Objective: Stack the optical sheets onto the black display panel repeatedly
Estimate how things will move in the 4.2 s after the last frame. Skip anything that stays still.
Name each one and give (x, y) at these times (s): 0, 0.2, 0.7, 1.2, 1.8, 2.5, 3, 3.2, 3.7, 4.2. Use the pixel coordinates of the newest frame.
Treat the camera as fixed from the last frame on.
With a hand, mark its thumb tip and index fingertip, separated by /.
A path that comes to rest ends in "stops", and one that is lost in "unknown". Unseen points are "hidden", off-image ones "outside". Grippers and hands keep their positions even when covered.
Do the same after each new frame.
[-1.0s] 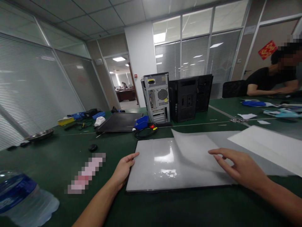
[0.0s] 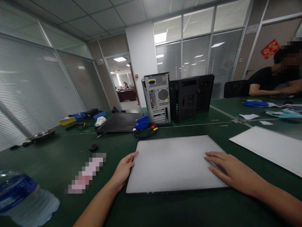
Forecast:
white optical sheet: (276, 147) (276, 147) (276, 147) (276, 147) (276, 147) (276, 147) (276, 147) (276, 147) (276, 147) (291, 150)
translucent optical sheet: (181, 163) (181, 162) (182, 163) (181, 164) (169, 165) hidden hidden hidden hidden hidden
translucent optical sheet: hidden hidden hidden (271, 148) (226, 161) (184, 163) (181, 164) stops
right hand: (213, 170)/(205, 158) (214, 171)/(205, 158) (247, 151)/(253, 141) (245, 148)/(245, 144) (222, 160)/(221, 152) (214, 166)/(209, 156) (210, 175)/(203, 156) (213, 169)/(207, 150) (244, 147)/(241, 145) (237, 151)/(236, 146)

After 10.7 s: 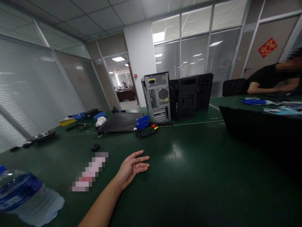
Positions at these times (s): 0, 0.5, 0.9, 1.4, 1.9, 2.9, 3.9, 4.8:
black display panel: hidden (221, 161) (188, 164) (182, 163) (183, 164) (179, 158) (181, 160) (180, 160)
white optical sheet: hidden (281, 133) (281, 133) (281, 133) (292, 143) (213, 151) (182, 158) (182, 159)
translucent optical sheet: hidden (273, 138) (273, 138) (273, 138) (273, 138) (273, 138) (288, 145) (267, 148)
left hand: (142, 159)/(143, 151) (141, 153)/(145, 150) (141, 161)/(141, 148) (140, 160)/(139, 148) (140, 159)/(138, 148) (141, 156)/(140, 148) (141, 161)/(142, 150) (143, 160)/(143, 151)

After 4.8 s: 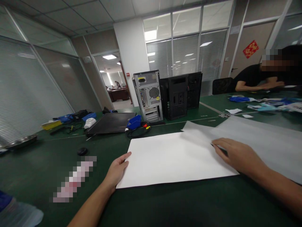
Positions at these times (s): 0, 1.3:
translucent optical sheet: (245, 144) (174, 155)
right hand: (217, 148)/(213, 144) (206, 168)/(197, 155)

